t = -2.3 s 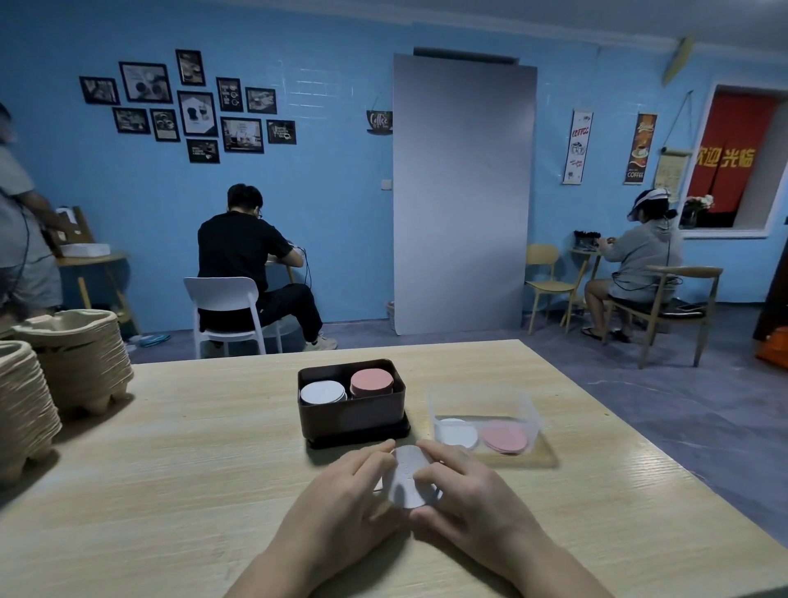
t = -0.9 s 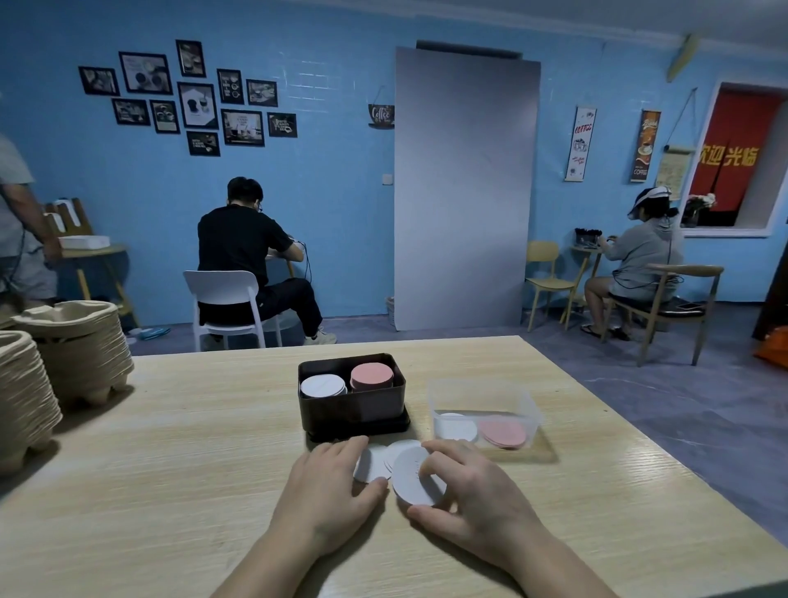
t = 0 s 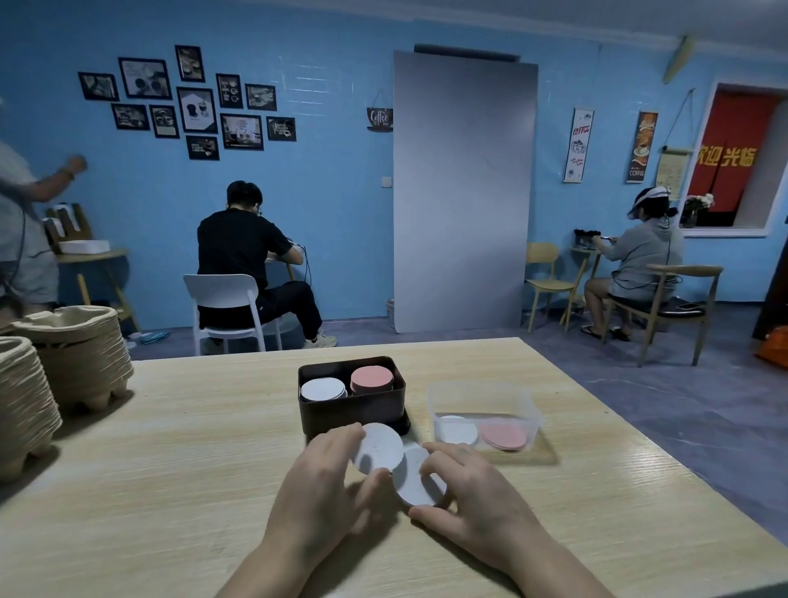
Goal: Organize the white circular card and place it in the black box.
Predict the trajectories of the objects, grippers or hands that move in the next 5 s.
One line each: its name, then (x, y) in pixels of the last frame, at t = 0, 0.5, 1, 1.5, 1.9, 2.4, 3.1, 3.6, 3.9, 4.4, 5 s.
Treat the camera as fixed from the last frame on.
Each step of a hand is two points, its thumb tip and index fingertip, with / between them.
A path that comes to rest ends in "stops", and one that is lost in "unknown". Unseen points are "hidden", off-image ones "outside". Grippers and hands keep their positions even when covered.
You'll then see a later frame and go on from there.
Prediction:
stack of white round cards: (419, 476) (414, 476) (416, 476) (414, 478) (415, 481) (428, 472) (434, 468) (437, 469) (433, 470) (382, 465) (357, 467)
white round card: hidden hidden hidden hidden hidden hidden hidden (385, 463) (368, 467) (343, 465) hidden
left hand: (381, 477)/(363, 439) (410, 505)/(399, 471) (396, 504)/(391, 482) (397, 507)/(395, 469) (396, 509)/(396, 475) (399, 483)/(403, 456) (408, 468)/(388, 466) (400, 473)/(381, 459) (372, 484)/(355, 469) (339, 497)/(323, 477) (340, 496)/(334, 461)
right hand: (413, 514)/(427, 480) (416, 512)/(431, 492) (412, 519)/(426, 487) (408, 516)/(427, 491) (408, 522)/(423, 491) (419, 506)/(436, 480) (422, 499)/(444, 480) (425, 497)/(446, 477) (426, 500)/(443, 479) (370, 500)/(375, 448) (351, 506)/(369, 475)

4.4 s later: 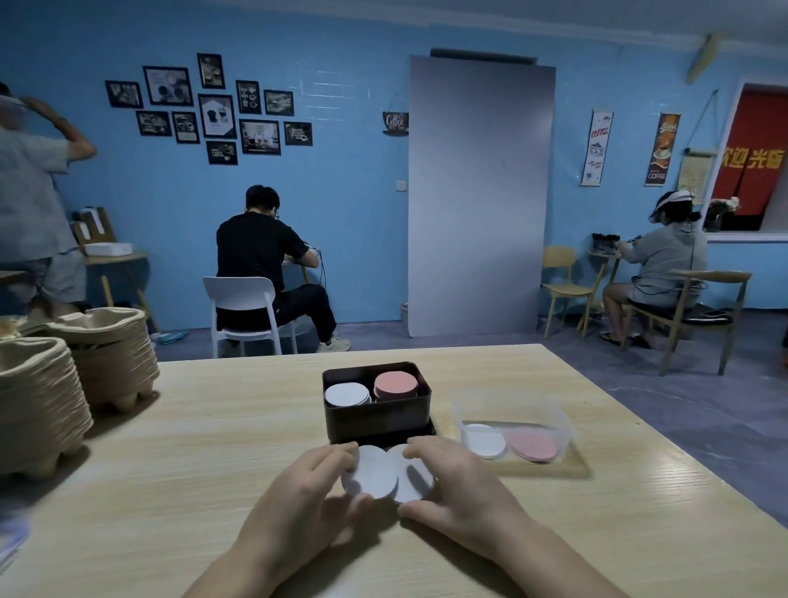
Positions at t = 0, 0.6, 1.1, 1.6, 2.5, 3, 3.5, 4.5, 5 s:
stack of white round cards: (410, 473) (385, 475) (386, 477) (389, 475) (346, 376) (341, 385) stops
white round card: (423, 460) (423, 460) (423, 460) (423, 460) (423, 460) (423, 460) (419, 463) (401, 472) (393, 473)
left hand: (366, 505)/(349, 485) (367, 505)/(360, 469) (366, 506)/(360, 479) (358, 501)/(361, 477) (332, 436)/(333, 406) (331, 435)/(337, 398) (322, 430)/(331, 410) (378, 484)/(375, 469) (385, 496)/(378, 457)
right hand: (398, 510)/(402, 456) (379, 515)/(396, 484) (379, 518)/(393, 483) (379, 509)/(396, 480) (335, 390)/(356, 373) (330, 398)/(350, 386) (407, 443)/(413, 439) (391, 489)/(401, 462) (379, 497)/(395, 460)

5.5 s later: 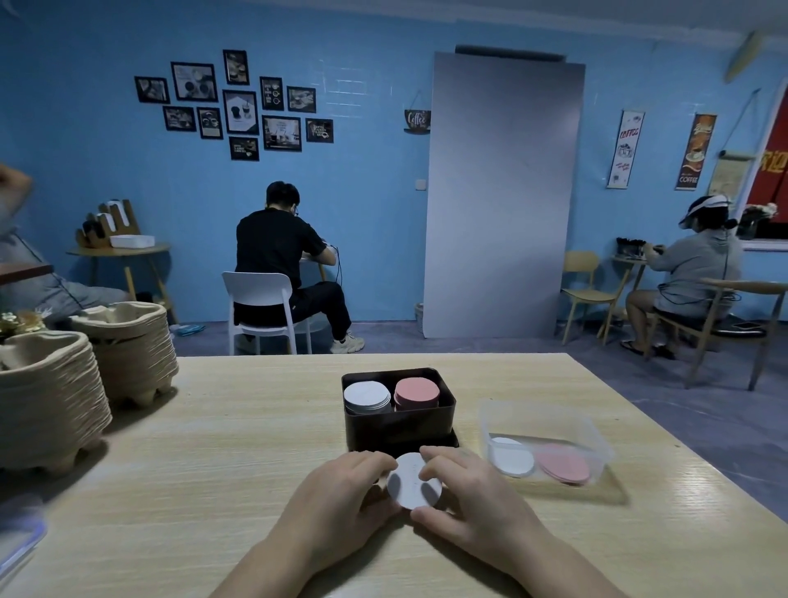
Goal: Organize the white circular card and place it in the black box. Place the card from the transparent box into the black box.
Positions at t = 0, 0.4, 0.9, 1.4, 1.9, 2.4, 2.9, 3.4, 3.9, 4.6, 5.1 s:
white round card: (414, 481) (406, 398) (365, 391) (364, 391) (368, 392) (368, 392) (368, 392) (368, 392) (368, 392) hidden hidden
white round card: (511, 456) (511, 456) (511, 456) (511, 456) (511, 456) (511, 453) (511, 449) (515, 406) (433, 381) (365, 390) (365, 392)
left hand: (399, 505)/(398, 468) (356, 448)/(360, 421) (359, 446)/(360, 409) (361, 449)/(360, 410) (462, 454)/(469, 430) (486, 477)/(500, 435) (491, 471)/(501, 431) (486, 467)/(493, 433) (377, 446)/(386, 409) (368, 455)/(369, 414) (392, 450)/(396, 423)
right hand: (412, 515)/(421, 481) (404, 422)/(420, 400) (357, 398)/(373, 393) (369, 389)/(376, 386) (499, 415)/(495, 410) (530, 465)/(503, 437) (526, 457)/(500, 436) (525, 418)/(515, 398) (432, 394)/(435, 375) (360, 399)/(373, 394) (418, 385)/(424, 385)

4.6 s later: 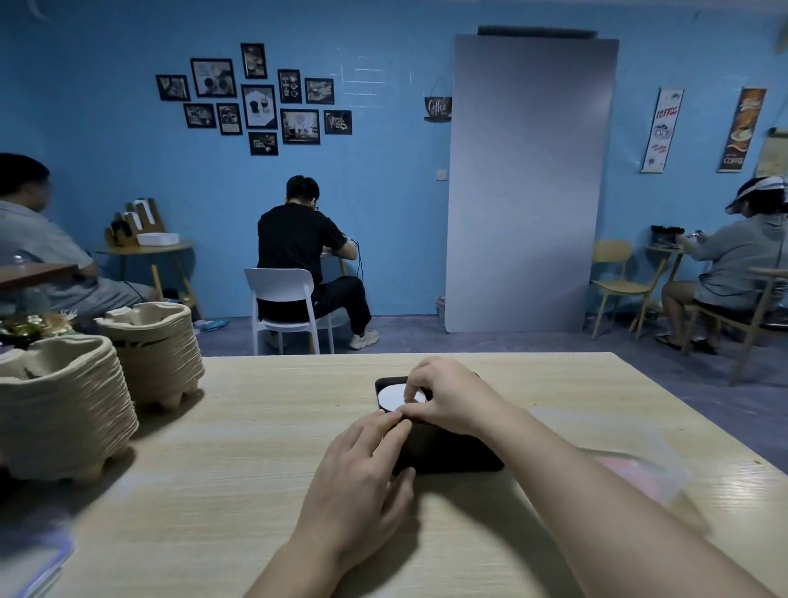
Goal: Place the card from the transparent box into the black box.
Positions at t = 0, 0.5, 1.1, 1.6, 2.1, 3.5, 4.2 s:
white round card: (566, 473) (566, 473) (564, 473) (562, 473) (571, 426) (399, 396) (396, 398)
left hand: (409, 472)/(408, 425) (437, 468)/(439, 436) (548, 509)/(558, 455) (553, 502)/(562, 449) (554, 504)/(559, 457) (396, 473)/(401, 430) (499, 460)/(501, 433)
right hand: (397, 408)/(410, 402) (463, 395)/(468, 394) (577, 465)/(557, 446) (590, 486)/(550, 455) (592, 441)/(573, 414) (394, 405)/(406, 404) (586, 421)/(583, 422)

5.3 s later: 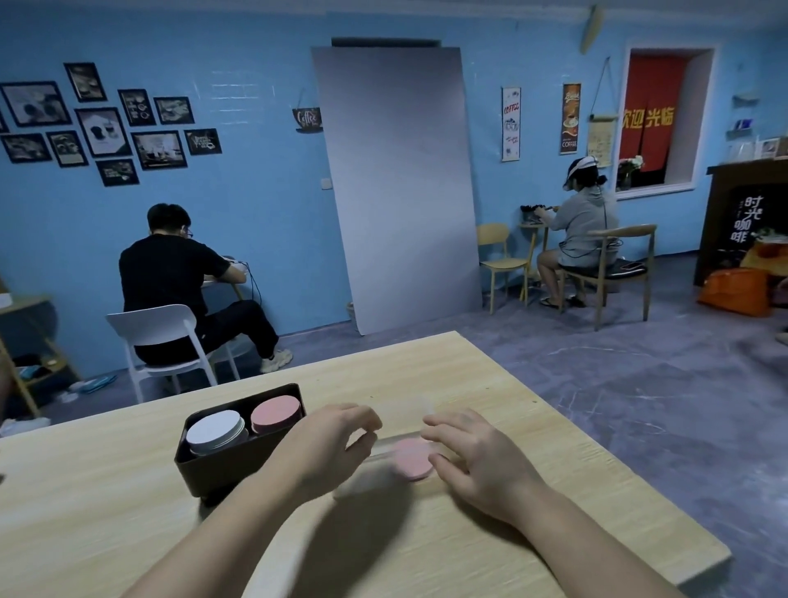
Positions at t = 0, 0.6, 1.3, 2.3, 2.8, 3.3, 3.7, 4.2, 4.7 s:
pink round card: (414, 457) (412, 455) (402, 438) (282, 398) (275, 408) stops
pink round card: hidden hidden (411, 460) (411, 460) (411, 460) (411, 460) (411, 460) (410, 458) (406, 444)
left hand: (371, 434)/(377, 432) (402, 445)/(414, 440) (401, 435)/(405, 419) (287, 407)/(278, 398) (277, 407)/(267, 410) (284, 392)/(288, 389) (382, 426)/(387, 419) (402, 447)/(418, 442) (406, 440)/(416, 429)
right hand: (435, 455)/(423, 435) (441, 452)/(429, 435) (438, 453)/(427, 434) (393, 443)/(396, 443) (390, 449)/(394, 452) (416, 434)/(413, 433) (437, 440)/(433, 437) stops

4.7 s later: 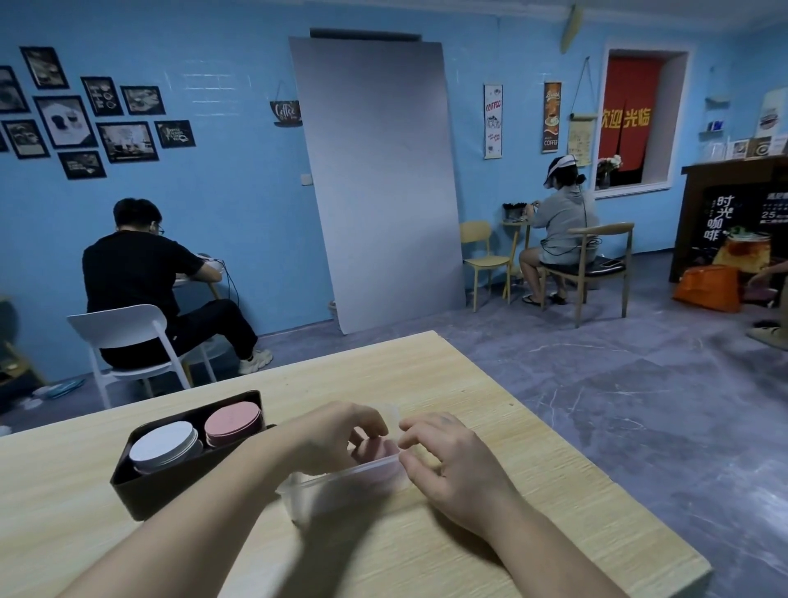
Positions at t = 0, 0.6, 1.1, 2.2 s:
pink round card: (374, 454) (332, 409) (236, 419) (237, 416)
left hand: (373, 450)/(384, 437) (322, 428)/(329, 399) (235, 428)/(218, 432) (222, 411)/(230, 408)
right hand: (404, 452)/(401, 450) (384, 456)/(386, 453) (312, 460)/(325, 467) (320, 468)/(337, 478)

